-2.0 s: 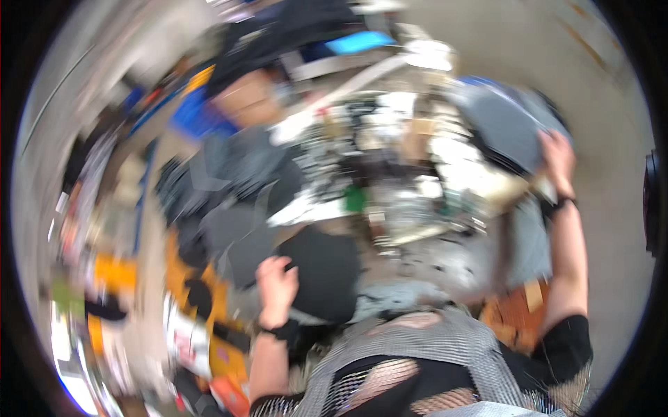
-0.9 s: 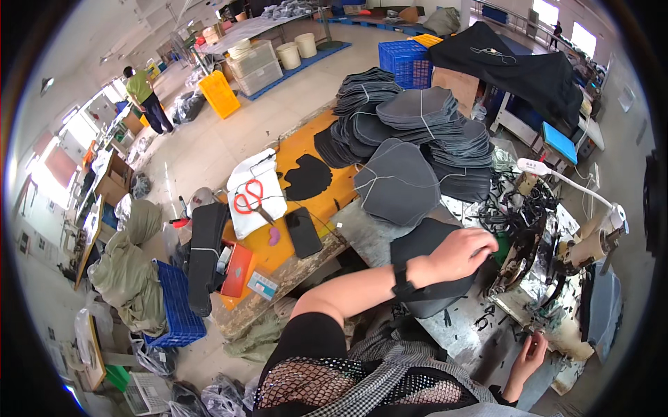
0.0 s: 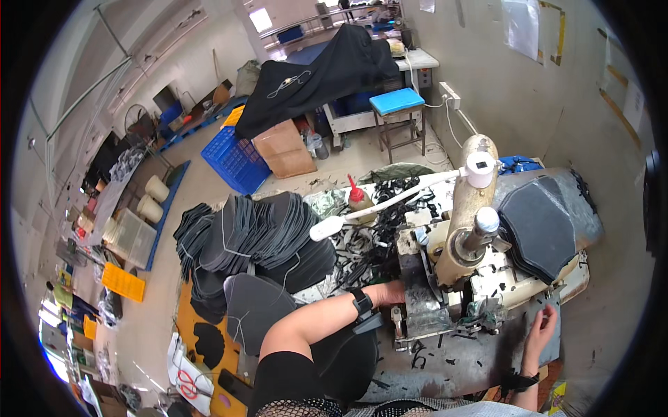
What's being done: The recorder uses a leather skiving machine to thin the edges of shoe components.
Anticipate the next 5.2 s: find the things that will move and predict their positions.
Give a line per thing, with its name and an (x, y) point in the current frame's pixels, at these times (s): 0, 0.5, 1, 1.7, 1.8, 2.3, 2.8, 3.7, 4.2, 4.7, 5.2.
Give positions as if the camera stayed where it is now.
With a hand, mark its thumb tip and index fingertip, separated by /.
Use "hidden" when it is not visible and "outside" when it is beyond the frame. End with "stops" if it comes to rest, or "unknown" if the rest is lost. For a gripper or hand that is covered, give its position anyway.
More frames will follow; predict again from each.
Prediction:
black leather shoe piece: (344, 360) (344, 360) (344, 360) (344, 360) (344, 360) (344, 360) (344, 360) (344, 360) (344, 360) (344, 360) (350, 377)
left hand: (426, 301)/(436, 290) (423, 310)/(436, 300) (422, 308)/(435, 296) (406, 299)/(426, 291) (409, 301)/(428, 289) (409, 314)/(426, 306) (408, 301)/(418, 286) (355, 297)/(350, 293) (309, 350)/(291, 329) (312, 337)/(306, 321) (322, 371)/(326, 356)
right hand: (541, 313)/(547, 306) (542, 298)/(551, 289) (540, 300)/(550, 291) (531, 306)/(539, 297) (531, 306)/(539, 297) (529, 308)/(534, 302) (529, 311)/(533, 306) (536, 320)/(538, 317) (510, 321)/(513, 315) (503, 339)/(505, 334) (464, 345)/(470, 333)

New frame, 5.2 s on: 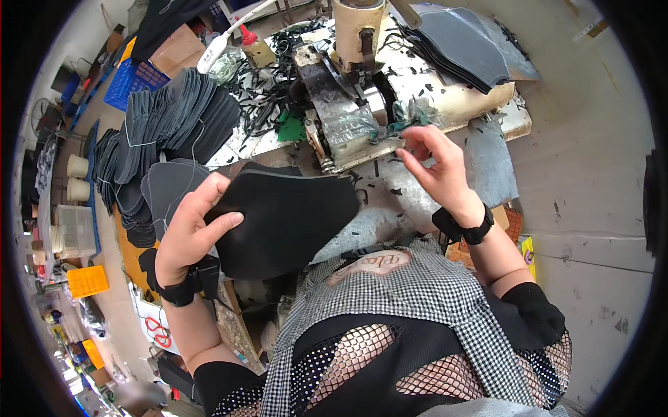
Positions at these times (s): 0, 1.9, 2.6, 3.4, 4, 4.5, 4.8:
black leather shoe piece: (280, 221) (266, 216) stops
left hand: (241, 217)/(239, 194) (316, 174)/(312, 170) (340, 168)/(333, 175) (286, 107)/(289, 116) (284, 101)/(290, 113) (280, 105)/(285, 118) (289, 98)/(290, 112)
right hand: (404, 154)/(406, 136) outside (342, 175)/(345, 188) (338, 182)/(341, 193) (336, 184)/(346, 196) (331, 187)/(343, 198) (333, 189)/(342, 190)

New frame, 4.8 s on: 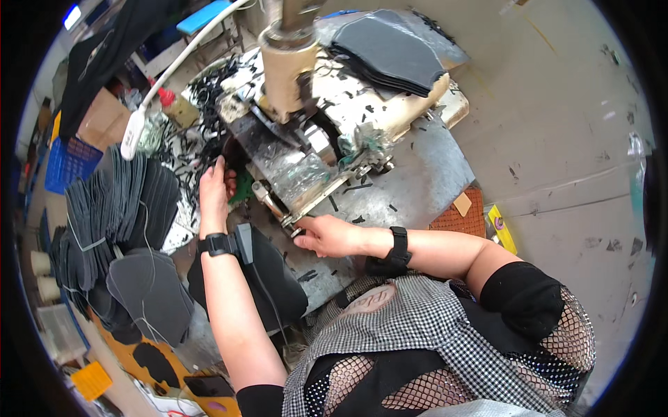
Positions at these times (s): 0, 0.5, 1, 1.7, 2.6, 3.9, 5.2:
black leather shoe piece: (254, 279) (254, 279) (243, 283) (261, 299) (298, 241) (309, 239) (384, 181)
left hand: (222, 156)/(227, 170) (222, 165)/(222, 165) (208, 294)/(183, 279) (214, 307)/(207, 293) (238, 206)/(242, 210) (256, 170)/(253, 179) (304, 202)/(310, 240)
right hand: (295, 240)/(303, 236) (337, 234)/(335, 222) outside (372, 139)/(377, 134) (349, 214)/(337, 201) (396, 207)/(379, 196) (446, 200)/(429, 188)

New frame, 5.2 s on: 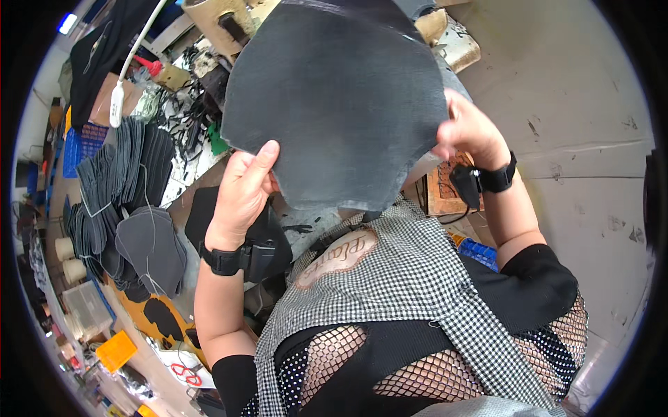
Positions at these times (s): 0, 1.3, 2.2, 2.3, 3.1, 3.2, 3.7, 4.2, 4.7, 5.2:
black leather shoe piece: (336, 106) (336, 100) outside outside outside stops
black leather shoe piece: (238, 236) (238, 236) (238, 236) (238, 236) (237, 235) (235, 234) (258, 195) (271, 189) (392, 85) (275, 186)
left hand: (266, 140)/(274, 181) (261, 96)/(258, 103) (202, 249)/(186, 238) (202, 248)/(186, 236) (194, 250)/(182, 241) (194, 249)/(182, 241) (200, 201)/(189, 175) (207, 156)/(215, 164) (300, 123)/(304, 130) (229, 115)/(228, 125)
right hand: (428, 131)/(412, 121) (409, 71)/(394, 50) outside/(416, 3) outside/(416, 7) (377, 51)/(384, 47) (372, 47)/(381, 42) (337, 161)/(322, 140) (333, 151)/(307, 143) (394, 34)/(378, 9) (373, 160)/(351, 145)

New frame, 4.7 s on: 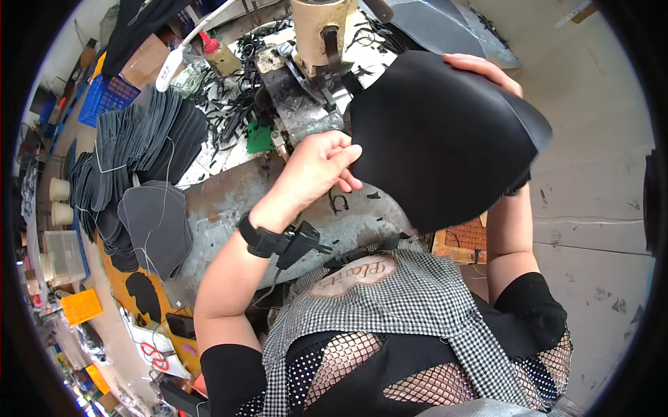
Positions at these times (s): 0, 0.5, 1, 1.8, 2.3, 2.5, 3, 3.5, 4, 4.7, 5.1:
black leather shoe piece: (444, 138) (318, 201) (367, 202) (449, 139) (445, 109) (436, 112) (466, 35) (433, 29) (441, 26) hidden hidden
left hand: (352, 147)/(352, 155) (284, 118)/(280, 127) (307, 157)/(309, 168) (324, 138)/(320, 151) (362, 156)/(372, 149) (366, 159)/(369, 151) (315, 190)/(315, 181) (263, 215)/(264, 208) (253, 223)/(253, 217) (239, 244)/(240, 239) (242, 248)/(244, 242)
right hand: (464, 96)/(455, 69) (413, 200)/(401, 183) (453, 190)/(447, 174) (548, 134)/(551, 115) (527, 129)/(522, 120) (519, 127)/(514, 121) (530, 65)/(530, 65) (481, 38)/(480, 40) (437, 58)/(434, 54) (325, 86)/(328, 83) (323, 83)/(322, 79)

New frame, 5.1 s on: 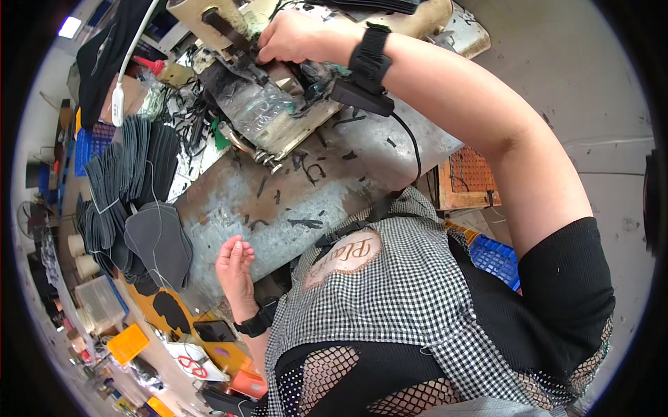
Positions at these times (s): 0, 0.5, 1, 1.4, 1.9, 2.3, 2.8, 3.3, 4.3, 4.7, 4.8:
stack of dark gray leather pieces: (159, 245) (159, 245) (159, 245) (159, 245) (154, 252) (146, 286) (203, 363) (294, 214) (344, 184) (336, 188) (339, 183)
thin white string: (161, 231) (161, 231) (161, 231) (161, 231) (161, 231) (161, 231) (161, 231) (161, 231) (176, 214) (187, 210) (190, 208)
left hand: (237, 242)/(238, 237) (239, 250)/(240, 244) (235, 248)/(237, 242) (167, 249)/(153, 262) (147, 268)/(141, 268) (123, 302)/(118, 296) (194, 379)/(181, 374) (168, 264)/(164, 267) (181, 231)/(176, 232) (256, 228)/(258, 220) (260, 217)/(263, 212)
right hand: (260, 60)/(260, 58) (268, 53)/(272, 35) (243, 62)/(264, 57) (254, 60)/(277, 49) (261, 132)/(258, 129) (167, 232)/(128, 166) (268, 317)/(240, 296) (334, 197)/(318, 185) (397, 166)/(395, 157) (389, 170)/(381, 158) (390, 166)/(381, 153)

